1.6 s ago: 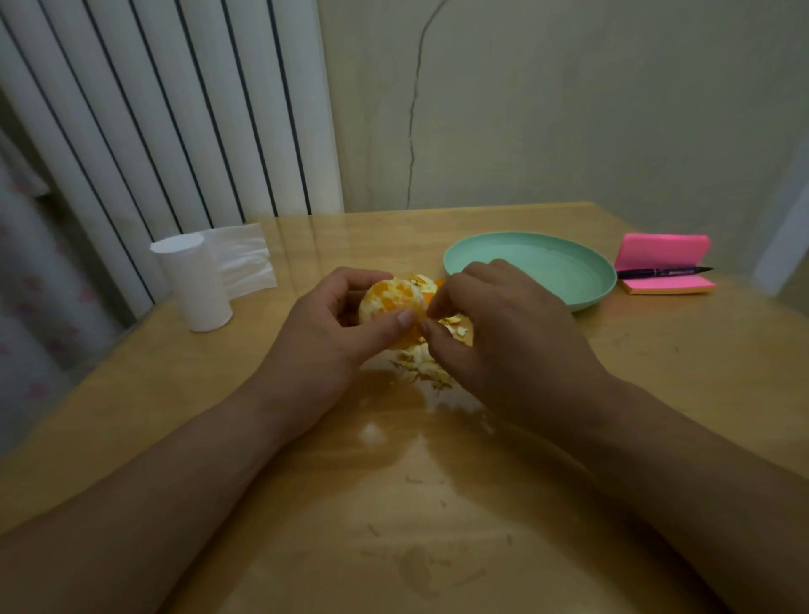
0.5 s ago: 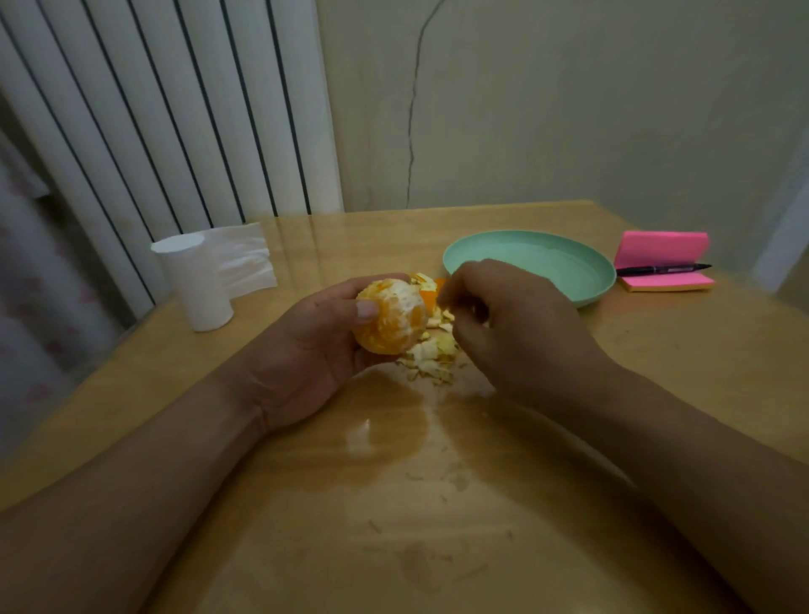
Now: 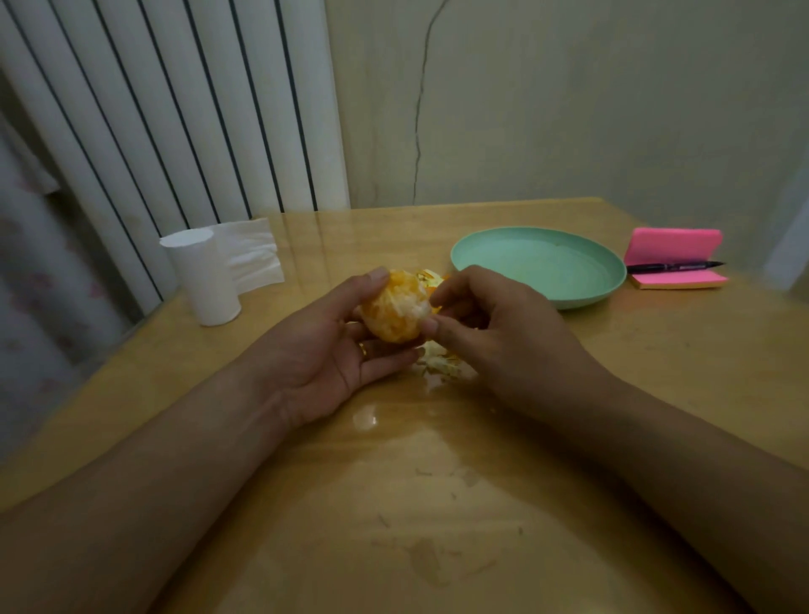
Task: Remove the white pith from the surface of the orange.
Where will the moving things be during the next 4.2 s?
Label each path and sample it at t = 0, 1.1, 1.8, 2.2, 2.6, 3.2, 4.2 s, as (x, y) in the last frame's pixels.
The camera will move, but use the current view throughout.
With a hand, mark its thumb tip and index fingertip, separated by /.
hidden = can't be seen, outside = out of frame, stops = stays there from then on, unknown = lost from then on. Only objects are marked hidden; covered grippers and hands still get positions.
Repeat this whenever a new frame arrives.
peeled orange: (396, 308) (408, 299) (398, 291) (403, 290) (404, 282) (410, 288) (407, 289)
left hand: (389, 280)/(402, 292) (423, 298)/(391, 282) (402, 280)/(385, 276) (418, 290)/(383, 271) (430, 293)/(384, 263) (392, 273)/(406, 279) (390, 278)/(397, 282)
right hand: (425, 322)/(434, 304) (438, 309)/(443, 320) (438, 295)/(436, 308) (432, 301)/(437, 313) (439, 302)/(440, 315) (452, 301)/(452, 309) (450, 289)/(450, 304)

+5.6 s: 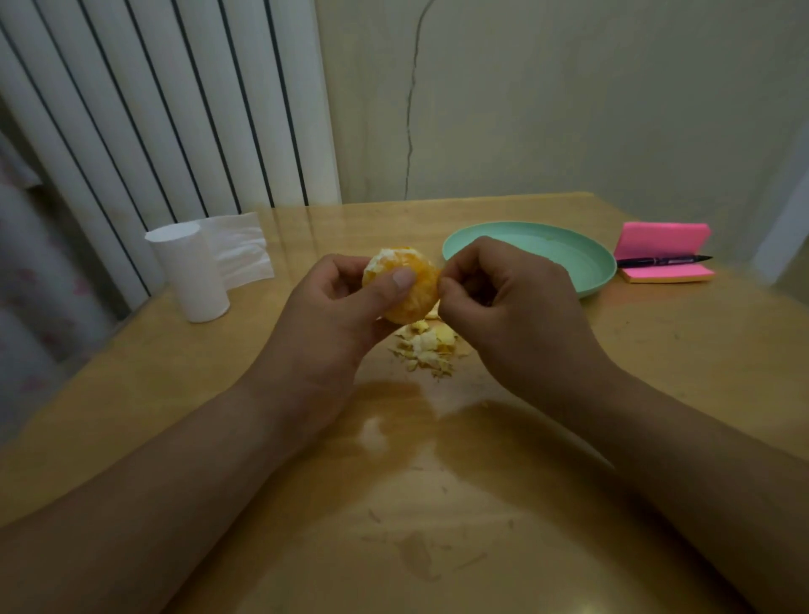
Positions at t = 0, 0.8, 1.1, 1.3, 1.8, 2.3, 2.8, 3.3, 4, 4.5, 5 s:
peeled orange: (401, 285) (398, 290) (393, 303) (399, 307) (411, 315) (406, 304) (396, 303) (412, 302) (388, 297) (392, 296) (420, 296)
left hand: (402, 279)/(389, 273) (421, 308)/(391, 256) (419, 329)/(399, 260) (418, 336)/(405, 266) (421, 343)/(420, 279) (427, 334)/(402, 249) (416, 331)/(395, 260) (418, 335)/(408, 271) (412, 294)/(386, 267) (407, 336)/(387, 255) (413, 338)/(414, 254)
right hand: (441, 286)/(443, 288) (450, 285)/(448, 291) (425, 293)/(430, 279) (416, 313)/(423, 296) (421, 310)/(430, 306) (448, 281)/(445, 287) (420, 302)/(427, 299) (427, 301)/(439, 303) (431, 292)/(431, 282) (419, 305)/(422, 306) (435, 307)/(440, 314)

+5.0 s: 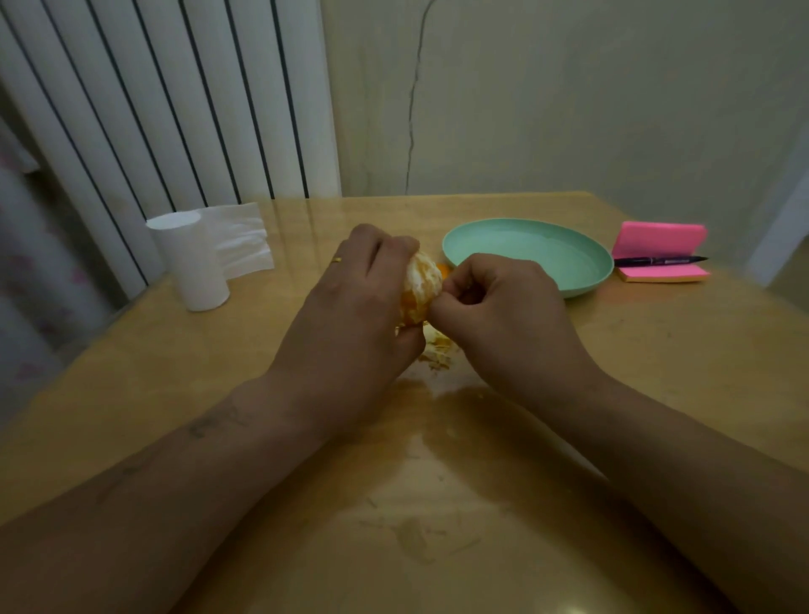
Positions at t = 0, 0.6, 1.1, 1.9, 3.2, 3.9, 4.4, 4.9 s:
peeled orange: (420, 289) (396, 289) (388, 299) (402, 313) (401, 331) (393, 320) stops
left hand: (412, 330)/(415, 247) (417, 324)/(397, 252) (406, 329)/(396, 263) (413, 355)/(418, 263) (419, 374)/(419, 304) (409, 367)/(412, 287) (402, 364)/(419, 286) (401, 362)/(411, 281)
right hand: (434, 300)/(439, 307) (454, 279)/(445, 285) (426, 296)/(426, 291) (442, 300)/(452, 303) (421, 312)/(438, 315) (423, 310)/(427, 308) (424, 312)/(435, 307) (432, 296)/(426, 290)

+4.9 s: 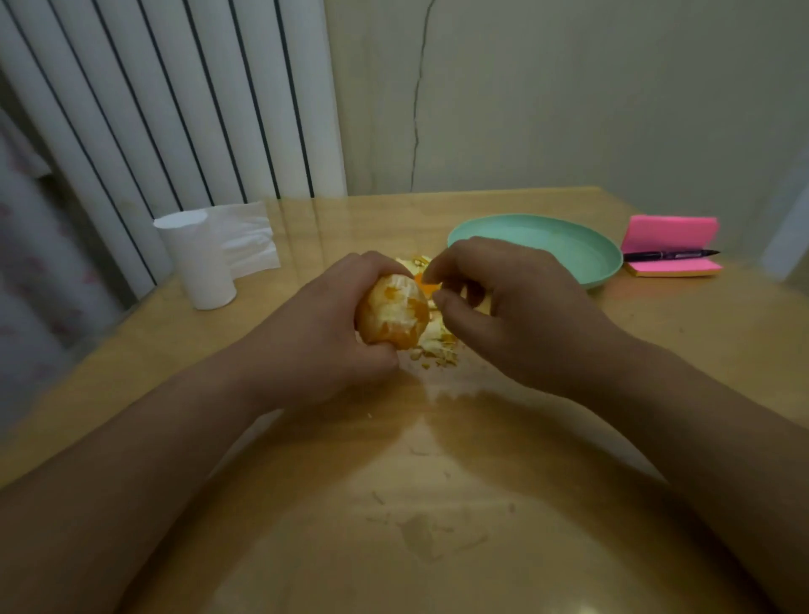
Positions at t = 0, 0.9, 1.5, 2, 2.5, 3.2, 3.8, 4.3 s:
peeled orange: (393, 311) (400, 313) (386, 306) (394, 309) (396, 297) (384, 282) (387, 281) (417, 291)
left hand: (407, 358)/(416, 276) (410, 355)/(425, 273) (405, 346)/(404, 269) (414, 351)/(412, 273) (414, 344)/(414, 266) (400, 314)/(392, 258) (384, 268)/(400, 291) (413, 261)/(421, 294)
right hand: (437, 291)/(432, 285) (464, 273)/(469, 277) (417, 313)/(420, 302) (420, 318)/(425, 313) (422, 303)/(430, 298) (446, 296)/(438, 300) (443, 297)/(443, 295) (409, 335)/(414, 254)

